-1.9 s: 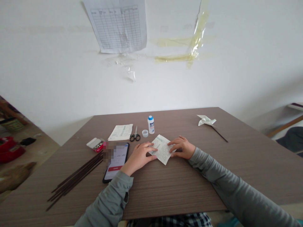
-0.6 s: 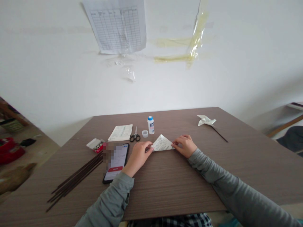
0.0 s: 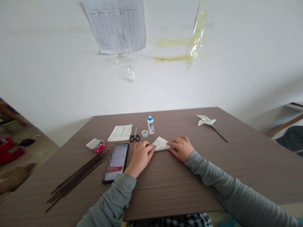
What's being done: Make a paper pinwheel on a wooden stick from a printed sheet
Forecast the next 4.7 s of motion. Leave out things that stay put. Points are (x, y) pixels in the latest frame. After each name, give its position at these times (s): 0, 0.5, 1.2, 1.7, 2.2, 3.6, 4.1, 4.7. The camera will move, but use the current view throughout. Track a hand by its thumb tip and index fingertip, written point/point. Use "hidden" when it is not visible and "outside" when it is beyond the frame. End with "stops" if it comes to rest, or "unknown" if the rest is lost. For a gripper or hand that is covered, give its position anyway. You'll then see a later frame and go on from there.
left hand: (152, 149)/(156, 148) (150, 148)/(154, 145) (151, 147)/(155, 147) (151, 147)/(155, 147) (155, 146)/(156, 146) (158, 144)/(163, 140) stops

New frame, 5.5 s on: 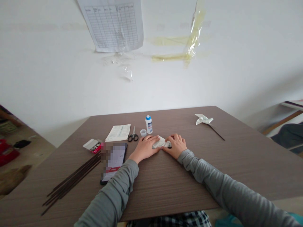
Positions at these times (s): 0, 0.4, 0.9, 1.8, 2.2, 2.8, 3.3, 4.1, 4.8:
left hand: (160, 147)/(160, 140) (159, 148)/(160, 140) (159, 148)/(161, 139) (159, 148)/(160, 139) (158, 148)/(159, 139) (160, 148)/(160, 139) (156, 149)/(159, 139) (145, 150)/(150, 146) (148, 147)/(151, 139)
right hand: (163, 147)/(164, 142) (165, 147)/(164, 140) (171, 147)/(167, 139) (180, 146)/(171, 139) (167, 145)/(164, 140) (160, 148)/(161, 138) stops

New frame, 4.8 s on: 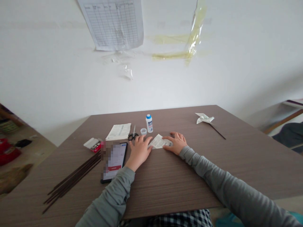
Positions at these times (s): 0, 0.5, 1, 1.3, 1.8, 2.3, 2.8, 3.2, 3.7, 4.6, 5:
left hand: (149, 146)/(152, 138) (142, 147)/(148, 139) (144, 143)/(148, 137) (157, 146)/(158, 142) (158, 147)/(159, 142) (151, 148)/(154, 141) (145, 148)/(150, 145) (144, 148)/(150, 145) (144, 149)/(150, 145) (155, 148)/(153, 142) (150, 148)/(152, 141)
right hand: (163, 147)/(162, 138) (164, 146)/(163, 138) (163, 146)/(162, 138) (164, 146)/(162, 138) (162, 147)/(162, 138) (167, 147)/(164, 138) (174, 146)/(167, 141) (175, 146)/(169, 142) (170, 146)/(168, 143) (163, 147)/(165, 140) (168, 147)/(168, 139)

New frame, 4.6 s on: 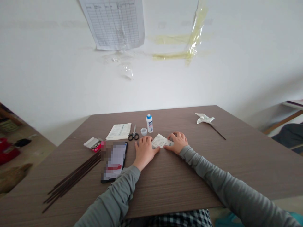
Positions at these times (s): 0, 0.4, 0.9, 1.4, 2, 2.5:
left hand: (156, 148)/(154, 142) (151, 148)/(153, 141) (147, 148)/(153, 143) stops
right hand: (164, 147)/(166, 140) (169, 147)/(168, 139) (175, 146)/(171, 139) (179, 146)/(172, 140) (174, 144)/(169, 141) (174, 144)/(169, 140)

